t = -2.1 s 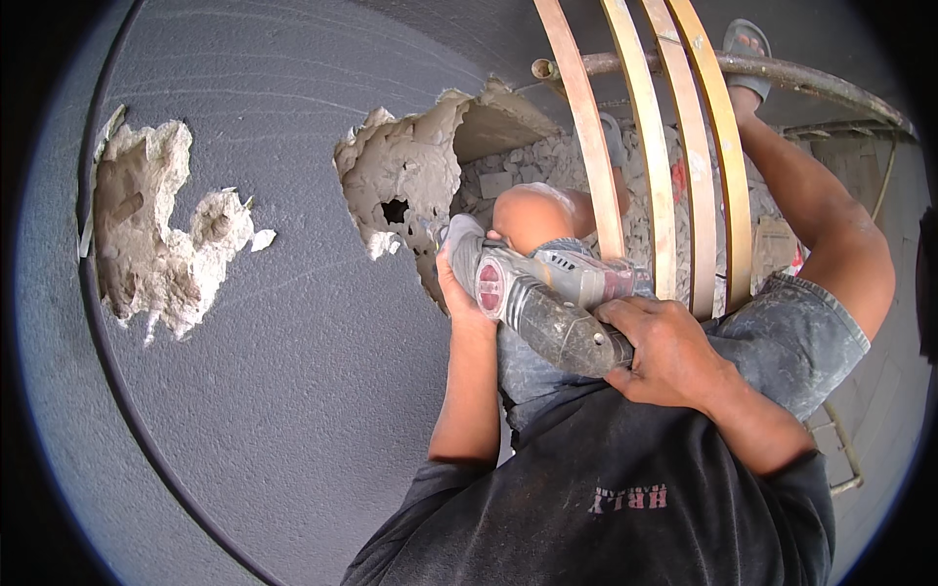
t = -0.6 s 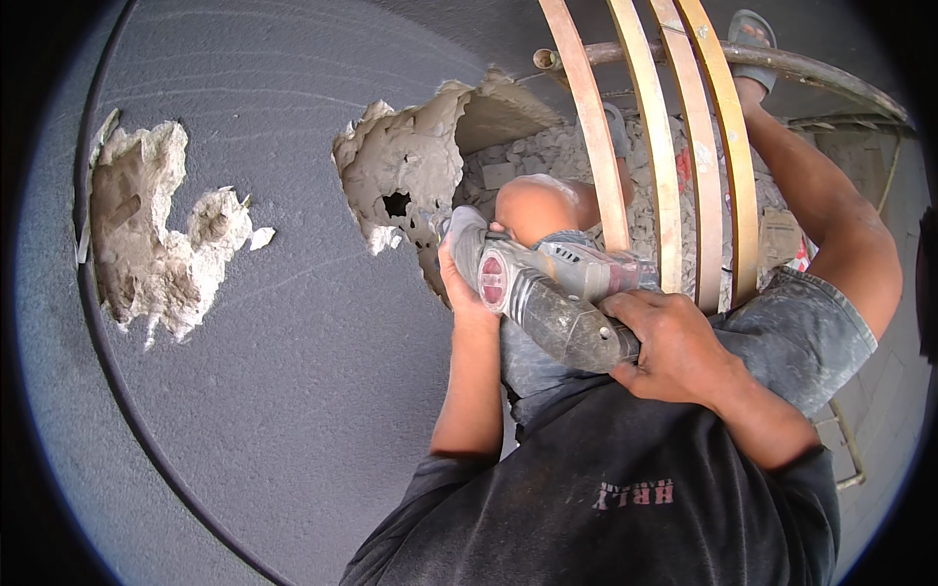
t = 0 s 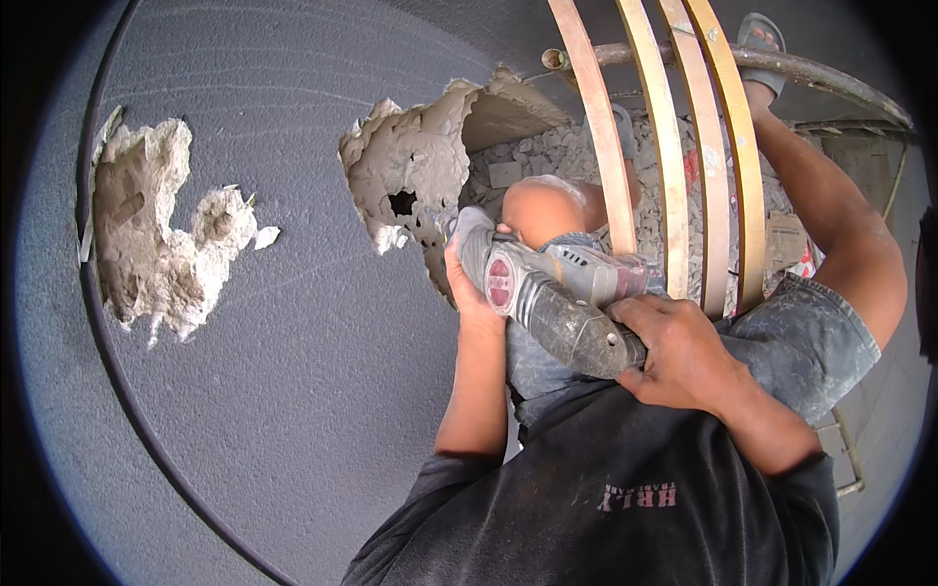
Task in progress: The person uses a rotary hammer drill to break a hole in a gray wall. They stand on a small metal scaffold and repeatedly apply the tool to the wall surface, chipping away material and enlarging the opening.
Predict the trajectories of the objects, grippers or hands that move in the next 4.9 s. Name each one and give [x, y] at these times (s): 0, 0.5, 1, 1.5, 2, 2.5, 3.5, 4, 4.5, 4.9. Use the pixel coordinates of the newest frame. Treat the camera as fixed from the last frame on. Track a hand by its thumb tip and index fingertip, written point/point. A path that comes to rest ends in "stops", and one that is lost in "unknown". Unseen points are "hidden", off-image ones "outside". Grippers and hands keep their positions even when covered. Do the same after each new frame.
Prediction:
gray rotary hammer drill: [526, 289] [526, 288] [524, 288] [527, 286] [528, 284] [532, 274] [654, 376] [681, 416] [665, 411] [660, 406]
left hand: [452, 235]/[483, 224] [453, 236]/[484, 223] [452, 237]/[481, 225] [453, 235]/[486, 224] [455, 235]/[485, 223] [453, 226]/[490, 217] [539, 292]/[588, 266] [567, 361]/[608, 319] [558, 355]/[594, 324] [552, 342]/[588, 316]
right hand: [622, 368]/[615, 315] [622, 369]/[616, 314] [621, 370]/[616, 315] [622, 369]/[616, 315] [622, 364]/[616, 312] [618, 364]/[615, 310] [735, 474]/[742, 433] [757, 478]/[764, 438] [746, 461]/[755, 434] [740, 455]/[749, 435]

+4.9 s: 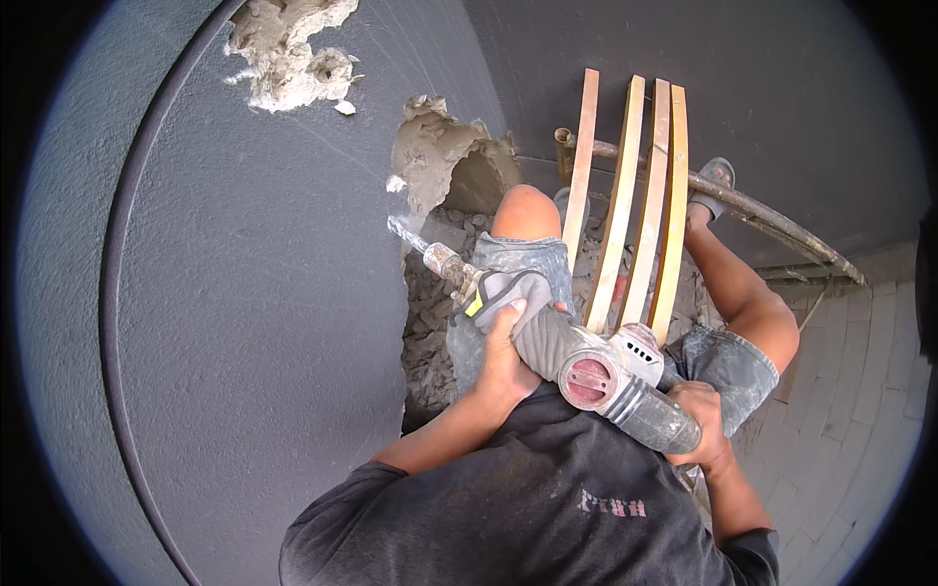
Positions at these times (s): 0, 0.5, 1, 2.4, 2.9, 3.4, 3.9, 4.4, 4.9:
gray rotary hammer drill: [592, 377] [561, 361] [510, 320] [596, 381] [598, 375] [596, 378] [589, 380] stops
left hand: [516, 301]/[545, 294] [480, 287]/[513, 281] [433, 257]/[470, 258] [527, 297]/[550, 290] [527, 290]/[550, 282] [526, 290]/[552, 284] [518, 286]/[543, 281] [510, 287]/[539, 282] [505, 281]/[538, 279]
right hand: [658, 439]/[666, 417] [632, 443]/[641, 411] [578, 401]/[580, 366] [653, 449]/[659, 417] [655, 447]/[663, 414] [652, 457]/[658, 422] [643, 460]/[652, 425] [637, 458]/[647, 426] [641, 464]/[653, 432]

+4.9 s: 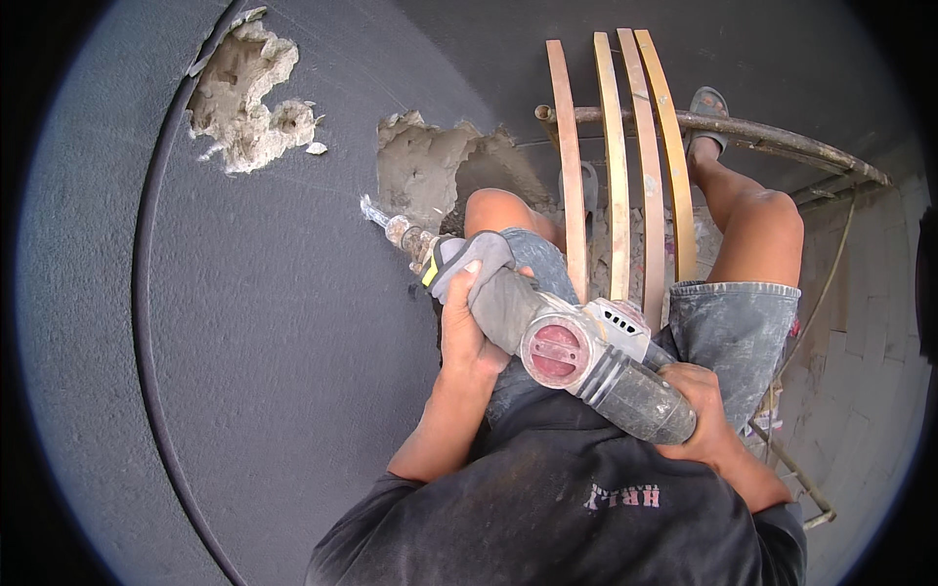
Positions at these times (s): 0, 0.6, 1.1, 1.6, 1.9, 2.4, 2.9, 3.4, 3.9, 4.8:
gray rotary hammer drill: [564, 349] [558, 336] [546, 331] [553, 324] [563, 299] [546, 338] [551, 327] [567, 280] [548, 327] [578, 243]
left hand: [465, 259]/[503, 252] [460, 252]/[497, 245] [451, 246]/[487, 240] [456, 248]/[492, 240] [465, 231]/[499, 219] [459, 259]/[493, 247] [457, 248]/[489, 240] [475, 220]/[501, 210] [462, 247]/[491, 236] [494, 190]/[511, 181]
right hand: [647, 433]/[656, 396] [648, 422]/[655, 391] [636, 418]/[639, 384] [646, 392]/[648, 358] [654, 369]/[653, 332] [636, 424]/[638, 384] [632, 411]/[636, 368] [653, 338]/[655, 299] [632, 391]/[634, 357] [662, 303]/[667, 267]

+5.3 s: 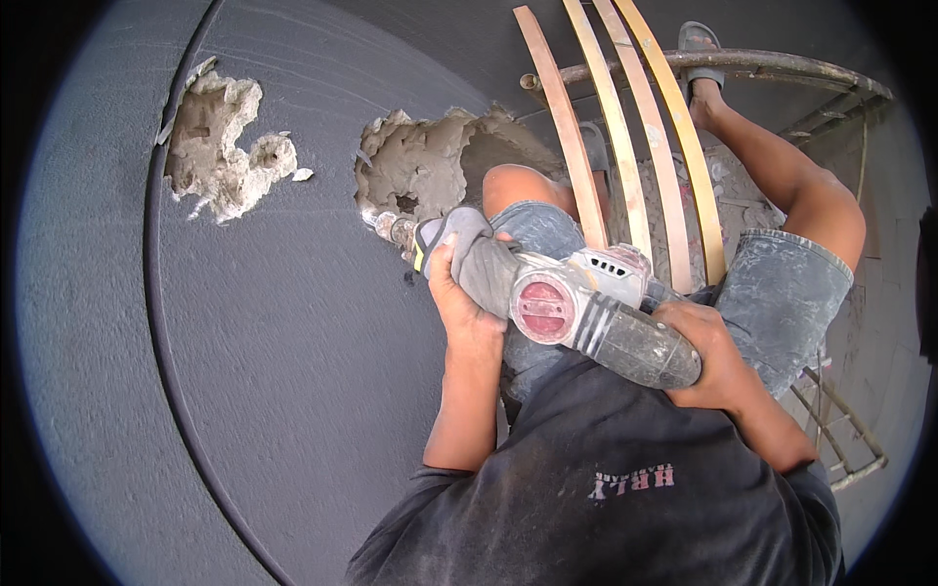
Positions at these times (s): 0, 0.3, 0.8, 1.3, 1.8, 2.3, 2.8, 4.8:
gray rotary hammer drill: [554, 303] [568, 263] [588, 279] [565, 279] [554, 275] [537, 246] [550, 239] [520, 279]
left hand: [447, 240]/[479, 225] [475, 208]/[501, 197] [485, 220]/[511, 212] [466, 217]/[491, 209] [456, 214]/[482, 206] [445, 195]/[471, 187] [458, 196]/[486, 190] [419, 226]/[453, 213]
right hand: [658, 369]/[653, 327] [679, 328]/[686, 272] [686, 343]/[690, 297] [664, 344]/[670, 303] [651, 343]/[655, 305] [635, 307]/[645, 259] [653, 298]/[651, 263] [622, 358]/[612, 300]

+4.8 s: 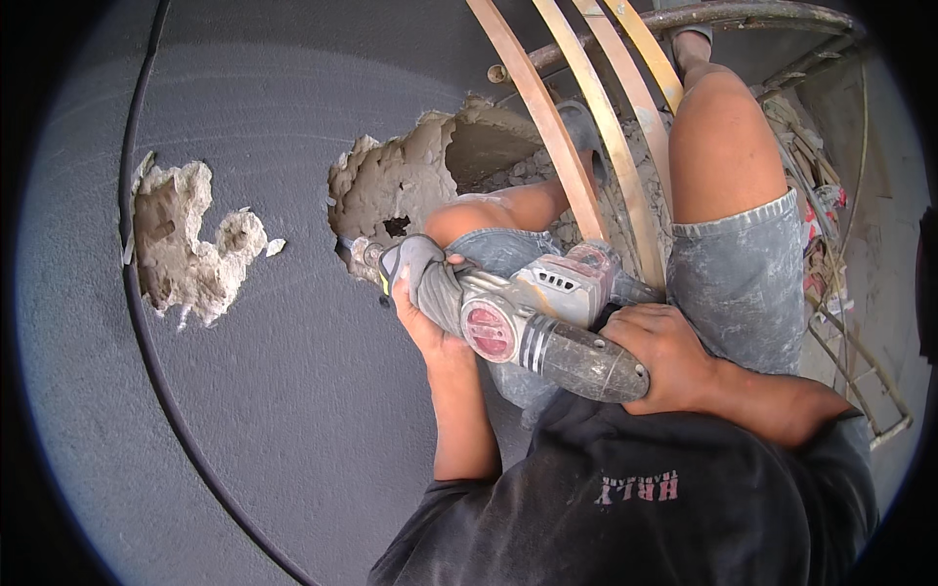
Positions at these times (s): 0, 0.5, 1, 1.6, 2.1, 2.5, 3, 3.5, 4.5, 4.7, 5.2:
gray rotary hammer drill: [506, 321] [505, 282] [555, 281] [521, 325] [484, 322] [492, 300] [531, 303] [586, 256] [606, 201] [600, 203] [571, 260]
left hand: [397, 273]/[430, 251] [400, 239]/[435, 219] [441, 232]/[476, 213] [416, 291]/[440, 258] [386, 289]/[412, 255] [395, 268]/[427, 243] [429, 271]/[460, 247] [454, 255]/[482, 205] [473, 242]/[479, 188] [461, 246]/[474, 192] [439, 277]/[468, 226]
right hand: [617, 391]/[602, 336] [619, 328]/[607, 285] [668, 338]/[661, 287] [624, 370]/[619, 338] [586, 378]/[582, 350] [604, 354]/[589, 317] [654, 358]/[629, 313] [727, 291]/[725, 229] [745, 202]/[736, 132] [741, 207]/[733, 134] [706, 276]/[701, 233]

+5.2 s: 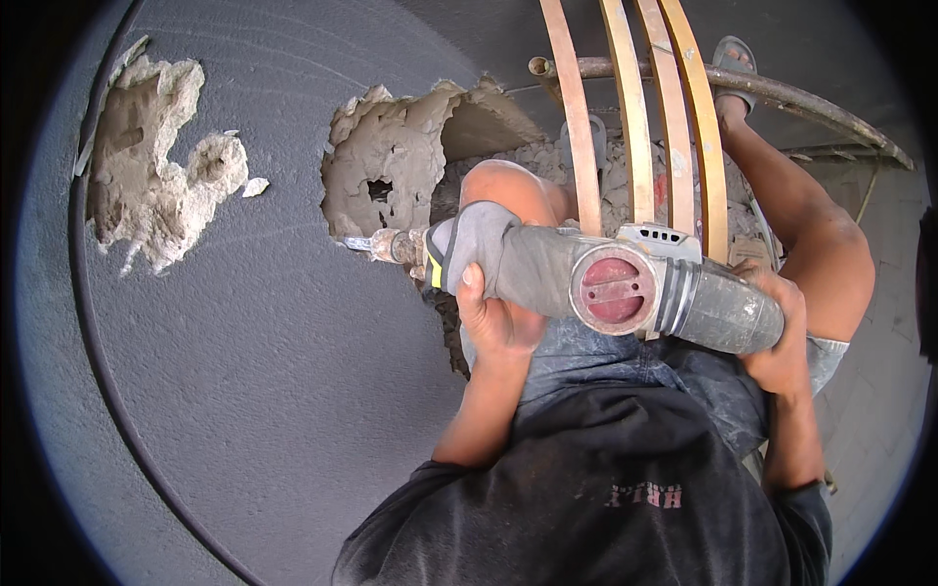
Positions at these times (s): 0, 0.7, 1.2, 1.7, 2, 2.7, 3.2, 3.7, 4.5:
gray rotary hammer drill: [616, 286] [600, 337] [567, 353] [542, 336] [538, 325] [536, 328] [600, 309] [583, 345] [578, 319]
left hand: [460, 270]/[498, 220] [458, 302]/[503, 262] [428, 315]/[462, 268] [417, 294]/[446, 257] [417, 288]/[448, 253] [411, 289]/[440, 256] [484, 243]/[524, 220] [453, 300]/[483, 260] [455, 278]/[494, 243]
right hand: [728, 327]/[739, 291] [695, 391]/[696, 353] [669, 418]/[676, 375] [649, 403]/[653, 360] [649, 390]/[649, 349] [636, 393]/[640, 355] [692, 375]/[692, 334] [680, 403]/[675, 358] [678, 376]/[680, 338]

